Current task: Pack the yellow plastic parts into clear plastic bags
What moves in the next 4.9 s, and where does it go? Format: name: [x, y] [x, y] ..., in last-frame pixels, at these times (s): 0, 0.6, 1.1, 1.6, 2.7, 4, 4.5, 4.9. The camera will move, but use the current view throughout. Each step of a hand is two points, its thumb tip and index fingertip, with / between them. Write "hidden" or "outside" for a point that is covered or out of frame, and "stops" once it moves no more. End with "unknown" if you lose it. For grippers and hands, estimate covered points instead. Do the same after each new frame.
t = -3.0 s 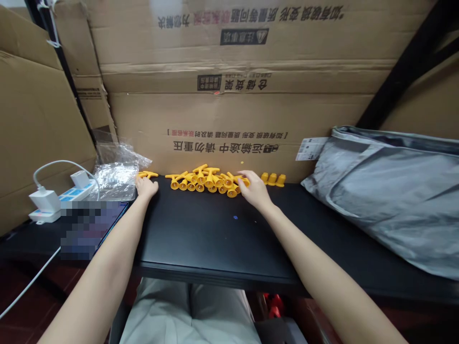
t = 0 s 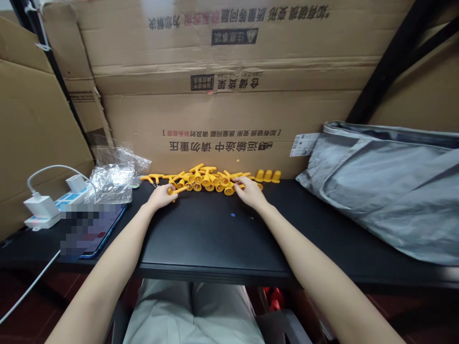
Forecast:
yellow T-handle corkscrew: [176, 190] [179, 191] [179, 192] [180, 193] [181, 189] [188, 193] stops
yellow bell-shaped plastic sleeve: [260, 176] [260, 176] [260, 176] [258, 173] [215, 187] [207, 193] stops
left hand: [176, 195]/[174, 192] [177, 196]/[176, 195] [177, 196]/[176, 194] [179, 197]/[177, 195] [181, 194]/[180, 190] [186, 196]/[187, 191] stops
right hand: [235, 185]/[231, 182] [268, 180]/[264, 170] unknown

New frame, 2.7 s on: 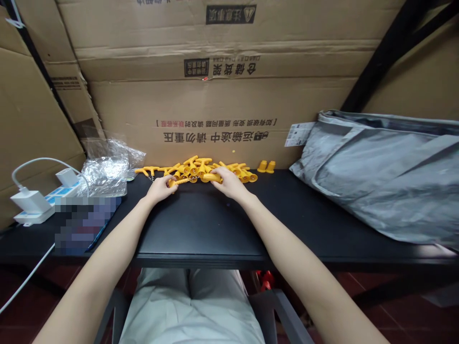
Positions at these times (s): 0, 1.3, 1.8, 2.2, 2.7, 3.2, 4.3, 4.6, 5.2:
yellow bell-shaped plastic sleeve: [210, 177] [202, 183] [201, 181] stops
left hand: [177, 186]/[176, 182] [182, 188]/[183, 183] [181, 187]/[182, 182] [181, 186]/[181, 182] [181, 186]/[182, 180] [182, 185]/[183, 180] [182, 185]/[182, 179] [183, 186]/[184, 179] [185, 184]/[183, 180]
right hand: [213, 182]/[209, 177] [204, 187]/[198, 179] [206, 183]/[206, 178] [207, 184]/[205, 175] [206, 175]/[205, 178] [204, 178]/[208, 180] [204, 181]/[205, 175] [205, 176]/[209, 184] [203, 180]/[204, 174]

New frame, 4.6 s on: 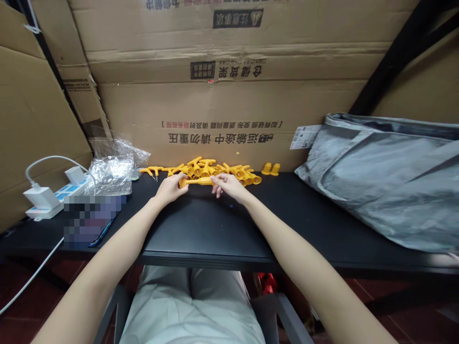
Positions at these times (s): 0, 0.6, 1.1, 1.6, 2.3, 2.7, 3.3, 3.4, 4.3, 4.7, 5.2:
yellow T-handle corkscrew: [188, 182] [187, 181] [187, 181] [188, 181] [187, 181] [187, 181] [188, 180] [188, 180] [212, 156] [206, 160] [205, 160]
yellow bell-shaped plastic sleeve: [205, 181] [205, 178] [205, 180] [206, 180] [204, 179] [204, 180] [205, 179] [205, 180] [224, 163] [210, 167] [209, 169]
left hand: [187, 186]/[188, 179] [189, 184]/[187, 180] [189, 183]/[186, 180] [191, 184]/[188, 180] [189, 184]/[186, 180] [190, 185]/[187, 180] [192, 185]/[188, 178] [192, 186]/[188, 178] [186, 184]/[186, 189] [185, 184]/[185, 189] [169, 176]/[172, 176]
right hand: [209, 176]/[213, 184] [207, 181]/[208, 175] [208, 181]/[211, 180] [210, 174]/[214, 184] [206, 180]/[210, 177] [208, 177]/[212, 181] [208, 172]/[212, 182] [208, 172]/[210, 180] [216, 164]/[222, 159] [211, 170]/[212, 163] [215, 173]/[215, 158]

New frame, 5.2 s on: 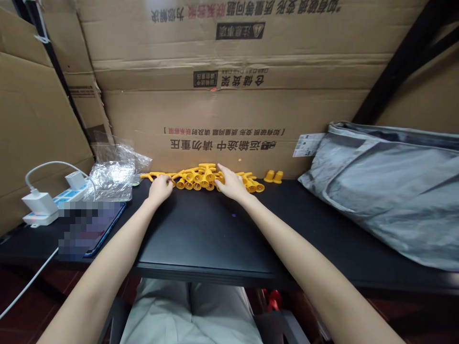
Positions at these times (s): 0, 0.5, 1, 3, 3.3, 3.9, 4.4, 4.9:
yellow T-handle corkscrew: [146, 176] [149, 174] [152, 175] [173, 177] [176, 178] [182, 184] stops
yellow bell-shaped plastic sleeve: [270, 176] [270, 176] [270, 176] [269, 174] [268, 173] [250, 157] [216, 181] [213, 185]
left hand: [170, 182]/[172, 182] [151, 180]/[155, 177] [152, 179]/[155, 175] [178, 182]/[173, 177] [179, 183]/[175, 178] [181, 188]/[183, 180] stops
right hand: [216, 180]/[217, 165] [235, 182]/[235, 171] [234, 183]/[232, 173] [262, 179]/[262, 176] [260, 178]/[261, 176] [244, 160]/[255, 157] [220, 187]/[219, 180] [219, 189]/[213, 182]

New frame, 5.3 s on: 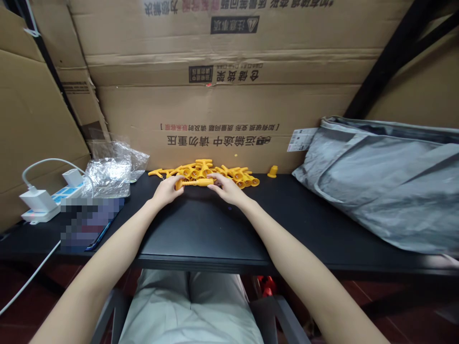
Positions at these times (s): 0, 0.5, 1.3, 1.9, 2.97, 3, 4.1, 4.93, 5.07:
yellow T-handle corkscrew: [184, 183] [185, 185] [186, 185] [186, 185] [186, 184] [186, 184] [206, 148] [200, 160] [201, 160]
yellow bell-shaped plastic sleeve: [205, 182] [203, 182] [203, 184] [203, 182] [202, 182] [202, 182] [218, 156] [198, 169] [198, 169]
right hand: [209, 186]/[204, 178] [208, 185]/[204, 178] [207, 179]/[210, 186] [206, 180]/[208, 182] [205, 181]/[207, 180] [205, 181]/[207, 180] [213, 159]/[221, 153] [203, 173]/[194, 164] [203, 174]/[194, 163]

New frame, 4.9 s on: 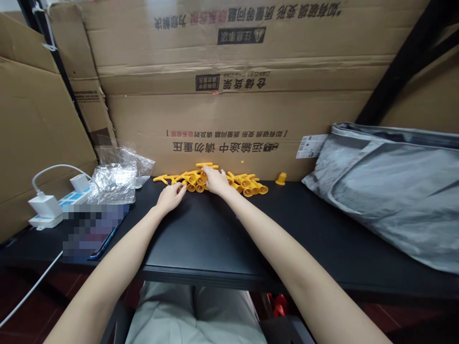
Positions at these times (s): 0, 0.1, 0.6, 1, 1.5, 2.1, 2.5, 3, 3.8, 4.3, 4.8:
yellow T-handle corkscrew: [161, 179] [161, 179] [161, 179] [160, 179] [160, 179] [173, 198] [184, 197] [185, 196] [185, 196] [185, 195] [188, 193]
yellow bell-shaped plastic sleeve: [281, 179] [281, 179] [281, 179] [281, 179] [281, 179] [281, 179] [281, 179] [282, 177] [281, 178] [274, 160] [225, 176]
left hand: [186, 187]/[187, 189] [186, 187]/[187, 190] [172, 187]/[173, 185] unknown
right hand: [209, 180]/[200, 170] [209, 181]/[200, 170] [224, 181]/[217, 171] [237, 184]/[231, 178] [234, 187]/[227, 182] [233, 188]/[226, 184] [245, 180]/[240, 177] [276, 183]/[278, 179] [272, 182]/[274, 179] [268, 162]/[271, 159] [224, 180]/[229, 173]

